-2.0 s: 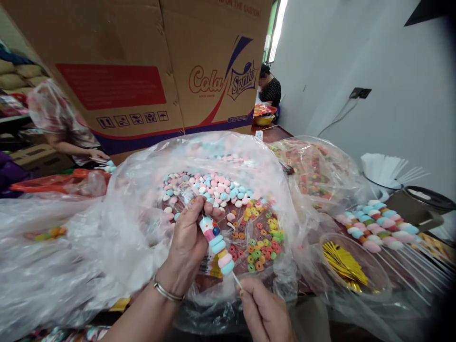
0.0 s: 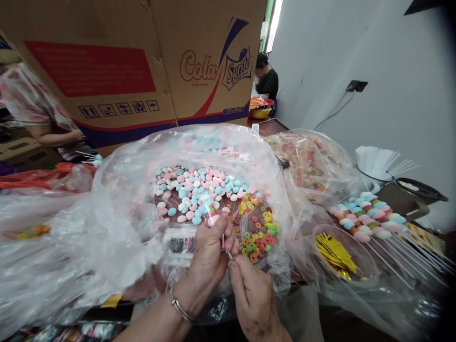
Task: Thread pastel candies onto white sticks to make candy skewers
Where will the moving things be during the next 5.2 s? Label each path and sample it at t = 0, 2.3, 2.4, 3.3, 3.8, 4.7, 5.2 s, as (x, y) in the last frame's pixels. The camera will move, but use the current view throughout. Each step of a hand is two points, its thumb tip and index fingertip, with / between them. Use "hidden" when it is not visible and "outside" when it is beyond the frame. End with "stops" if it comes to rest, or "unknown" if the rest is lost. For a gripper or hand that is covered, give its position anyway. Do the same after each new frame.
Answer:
pastel candy skewer with blue end: (216, 224) (240, 246) (240, 248) (236, 272) (251, 279) (205, 283) (227, 253)
clear printed candy wrapper: (212, 215) (244, 247) (243, 249) (233, 276) (247, 283) (202, 282) (226, 253)
left hand: (232, 211)/(227, 223) (234, 253)/(240, 264) unknown
right hand: (237, 265)/(227, 275) (292, 241)/(293, 258) (322, 239)/(317, 249) (345, 248)/(334, 247) (271, 247)/(269, 258) unknown

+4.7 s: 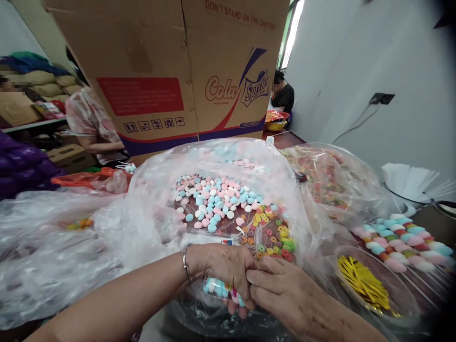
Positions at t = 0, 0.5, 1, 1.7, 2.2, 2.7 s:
pastel candy skewer with blue end: (222, 290) (245, 263) (264, 240) (228, 235) hidden hidden
clear printed candy wrapper: (220, 289) (244, 263) (264, 240) (228, 233) hidden hidden
left hand: (257, 316)/(254, 313) (259, 275)/(261, 277) (253, 236)/(259, 246) (242, 236)/(238, 231) unknown

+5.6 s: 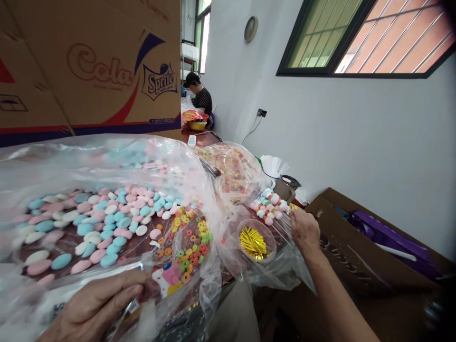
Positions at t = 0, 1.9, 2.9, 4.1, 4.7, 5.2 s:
pastel candy skewer with pink end: (279, 203) (185, 273) (157, 301) (145, 316) (142, 312) (141, 323)
clear printed candy wrapper: hidden hidden hidden hidden (127, 316) (131, 326)
right hand: (292, 214)/(288, 219) (224, 261)/(222, 272) (201, 273)/(196, 283) (192, 286)/(197, 305) (190, 284)/(194, 299) (183, 292)/(191, 312)

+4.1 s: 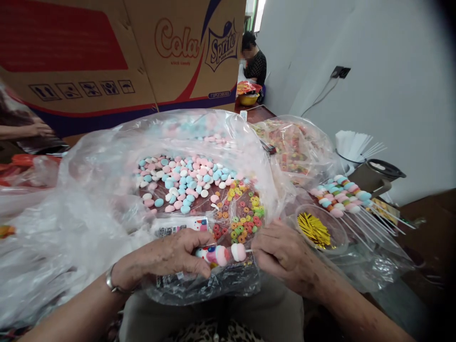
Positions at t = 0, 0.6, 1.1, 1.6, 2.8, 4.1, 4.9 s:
pastel candy skewer with pink end: (218, 255) (216, 250) (215, 258) (221, 221) (203, 229) (201, 232) (197, 231)
clear printed candy wrapper: hidden (207, 249) (210, 257) (195, 209) (192, 216) (196, 229) (187, 222)
right hand: (255, 246)/(259, 263) (254, 244)/(256, 257) (247, 249)/(252, 266) (250, 237)/(251, 252) (227, 255)/(228, 272) (227, 255)/(224, 267) (220, 261)/(217, 272)

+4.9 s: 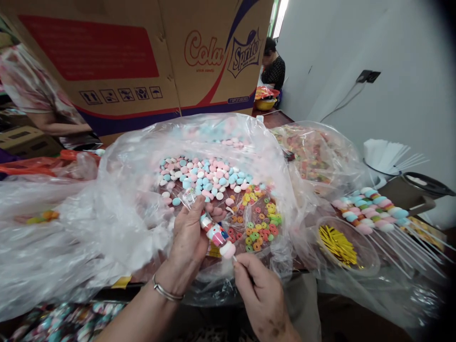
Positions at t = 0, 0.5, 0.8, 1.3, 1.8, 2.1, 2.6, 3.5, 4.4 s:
pastel candy skewer with pink end: (215, 233) (222, 232) (221, 230) (219, 232) (220, 228) (226, 230) (228, 228) (223, 227) (226, 217)
clear printed candy wrapper: (207, 222) (216, 220) (213, 218) (212, 225) (214, 220) (220, 219) (223, 218) (218, 223) (222, 212)
left hand: (208, 192)/(204, 199) (229, 209)/(225, 219) (212, 201)/(220, 208) (216, 192)/(211, 204) (226, 200)/(218, 209) (233, 205)/(224, 214) (235, 210)/(231, 218) (223, 199)/(218, 208) (228, 237)/(232, 241)
right hand: (236, 266)/(232, 277) (229, 252)/(230, 271) (235, 257)/(233, 272) (239, 259)/(235, 273) (237, 255)/(232, 269) (240, 255)/(233, 265) (241, 254)/(233, 258) (249, 253)/(241, 258) (245, 253)/(237, 264)

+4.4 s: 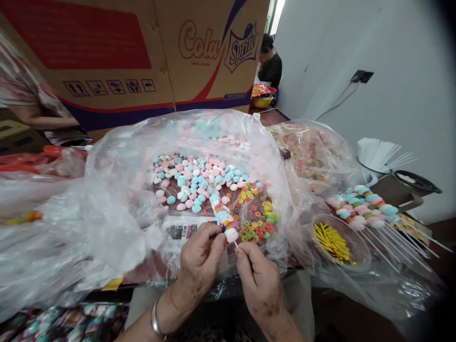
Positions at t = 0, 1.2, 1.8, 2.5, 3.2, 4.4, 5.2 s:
pastel candy skewer with pink end: (222, 216) (207, 234) (210, 234) (210, 233) (213, 227) (209, 232) (202, 222)
clear printed candy wrapper: (219, 210) (205, 232) (208, 232) (208, 230) (212, 223) (207, 229) (200, 219)
left hand: (224, 236)/(228, 240) (203, 207)/(208, 213) (202, 208)/(209, 214) (202, 211)/(210, 217) (209, 208)/(220, 215) (209, 205)/(212, 219) (210, 196)/(204, 205)
right hand: (241, 252)/(234, 263) (232, 262)/(225, 269) (231, 256)/(229, 271) (231, 259)/(226, 267) (225, 261)/(217, 266) (232, 253)/(226, 268) (227, 258)/(219, 260)

